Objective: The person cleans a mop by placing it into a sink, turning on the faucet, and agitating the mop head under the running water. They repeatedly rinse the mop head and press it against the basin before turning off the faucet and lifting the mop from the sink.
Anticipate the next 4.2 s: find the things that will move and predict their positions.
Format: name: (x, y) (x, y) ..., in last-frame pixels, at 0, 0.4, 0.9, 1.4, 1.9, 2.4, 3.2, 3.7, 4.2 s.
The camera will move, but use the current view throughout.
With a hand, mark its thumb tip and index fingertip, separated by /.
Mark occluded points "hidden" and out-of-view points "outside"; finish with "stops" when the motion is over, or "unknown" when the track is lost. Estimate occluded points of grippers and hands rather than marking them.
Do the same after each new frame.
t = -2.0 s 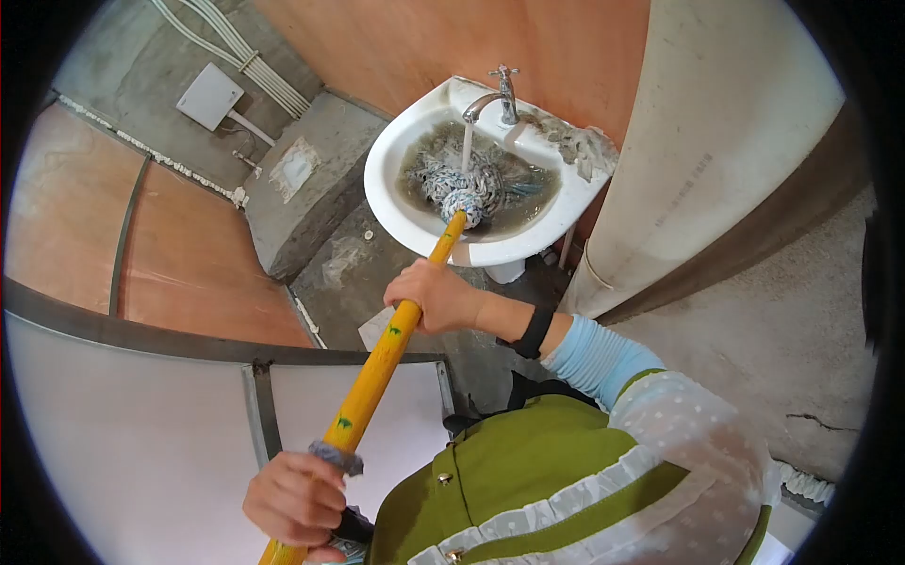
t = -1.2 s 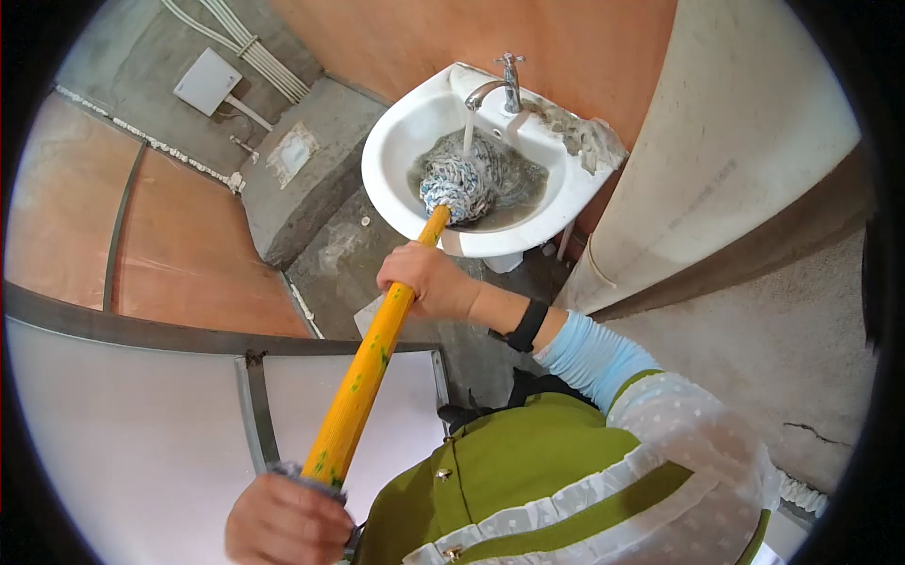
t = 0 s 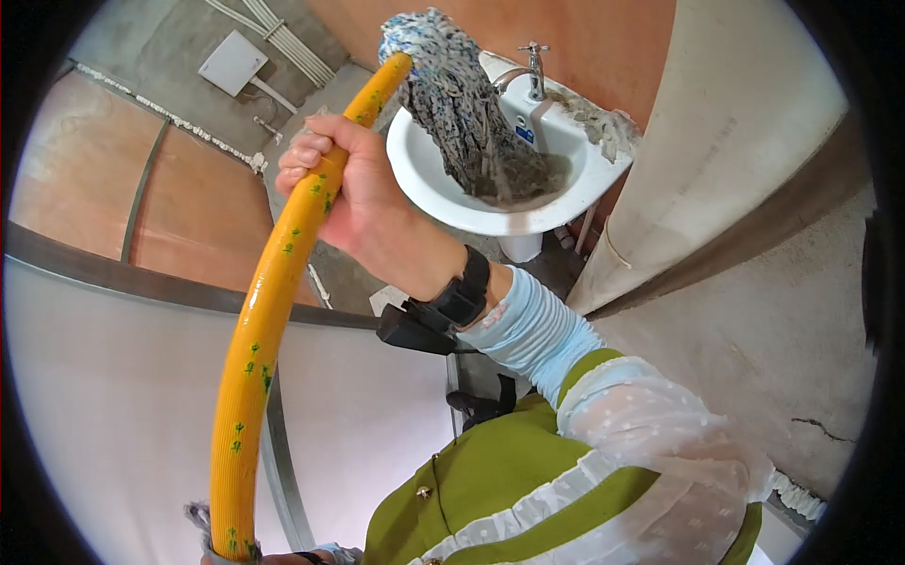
string mop with yellow handle: hidden (372, 291) (374, 285) (371, 289) (365, 302) (372, 307) (320, 269) (272, 284) (341, 295)
chrome cross-shaped faucet handle: (534, 48) (534, 48) (534, 48) (496, 58) (499, 50) (523, 50) (502, 51) stops

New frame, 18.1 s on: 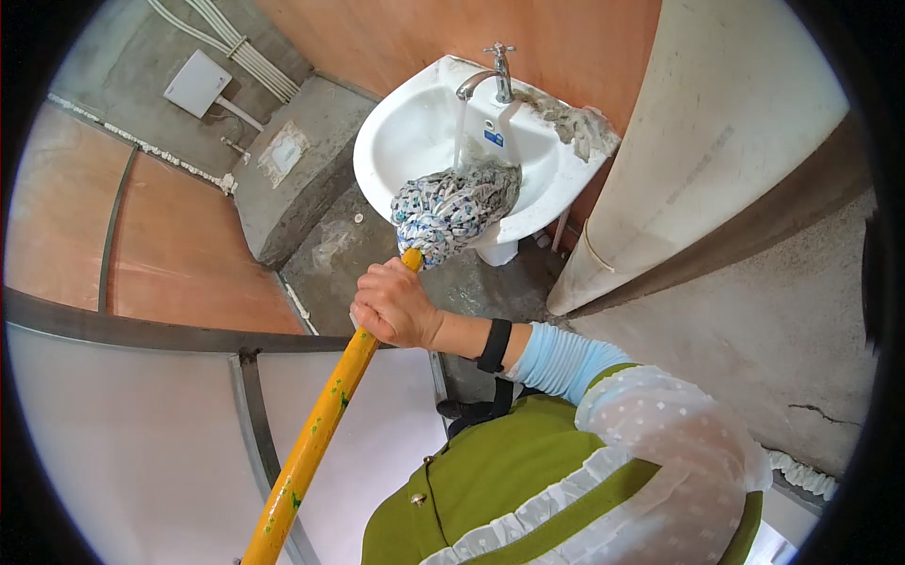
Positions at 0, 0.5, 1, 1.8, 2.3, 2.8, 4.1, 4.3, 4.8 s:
string mop with yellow handle: hidden hidden (420, 357) (356, 294) (393, 289) (352, 267) (401, 296) (408, 292) (396, 301)

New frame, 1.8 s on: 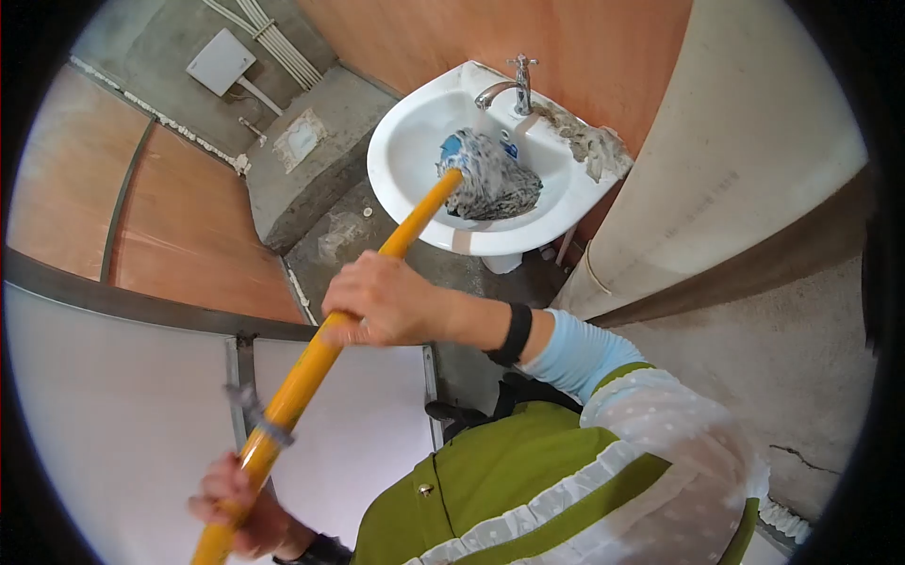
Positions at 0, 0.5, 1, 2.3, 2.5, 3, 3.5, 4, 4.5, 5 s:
string mop with yellow handle: (356, 294) (391, 294) (354, 271) (399, 301) (406, 297) (393, 304) (371, 314) (403, 305) (371, 297) (376, 301)
left hand: (242, 546)/(225, 514) outside unknown
right hand: (333, 342)/(342, 318) (417, 268)/(411, 250) (367, 236)/(373, 228) (412, 273)/(416, 257) (418, 269)/(422, 254) (416, 267)/(420, 255) (382, 297)/(375, 279) (405, 272)/(412, 261) (379, 265)/(386, 254) (386, 266)/(386, 252)

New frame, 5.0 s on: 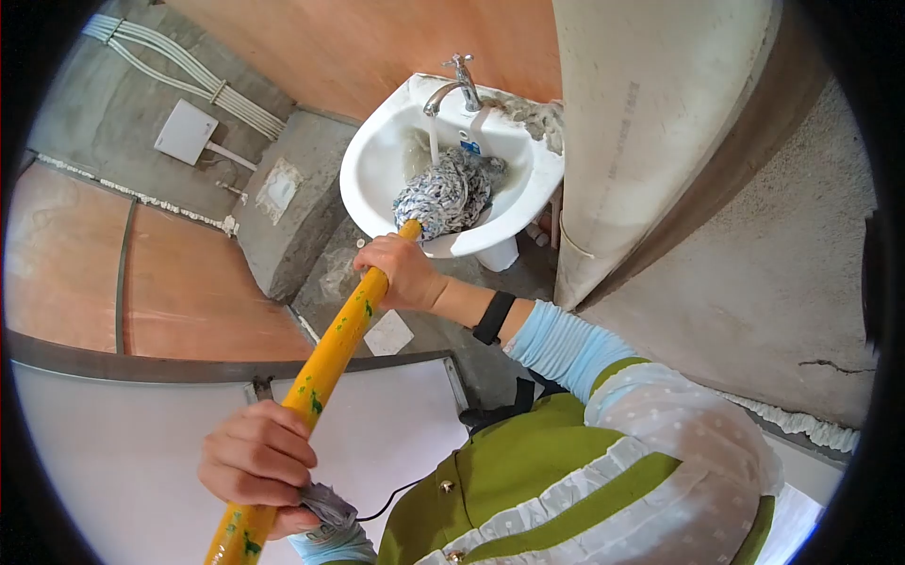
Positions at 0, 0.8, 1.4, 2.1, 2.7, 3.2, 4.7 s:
string mop with yellow handle: (355, 312) (350, 303) (354, 297) (357, 302) (386, 301) (370, 287) (356, 343)
left hand: (322, 519)/(291, 496) (265, 519)/(261, 472) (294, 521)/(283, 497) outside/(276, 544) (347, 536)/(316, 526) (337, 542)/(308, 508) (291, 556)/(272, 524)
right hand: (369, 284)/(365, 270) (369, 278)/(365, 259) (361, 275)/(364, 261) (361, 283)/(364, 273) (385, 286)/(387, 273) (385, 262)/(388, 251) (394, 254)/(394, 254)

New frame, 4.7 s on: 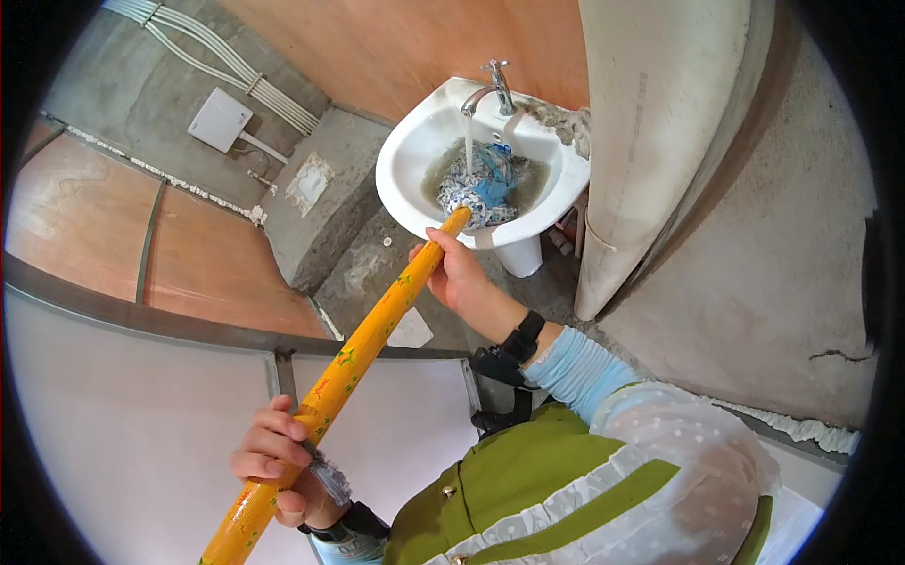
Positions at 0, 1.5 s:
string mop with yellow handle: (392, 304) (421, 297)
left hand: (299, 505)/(285, 471) (397, 437)/(380, 411)
right hand: (430, 234)/(429, 235) (467, 214)/(461, 222)

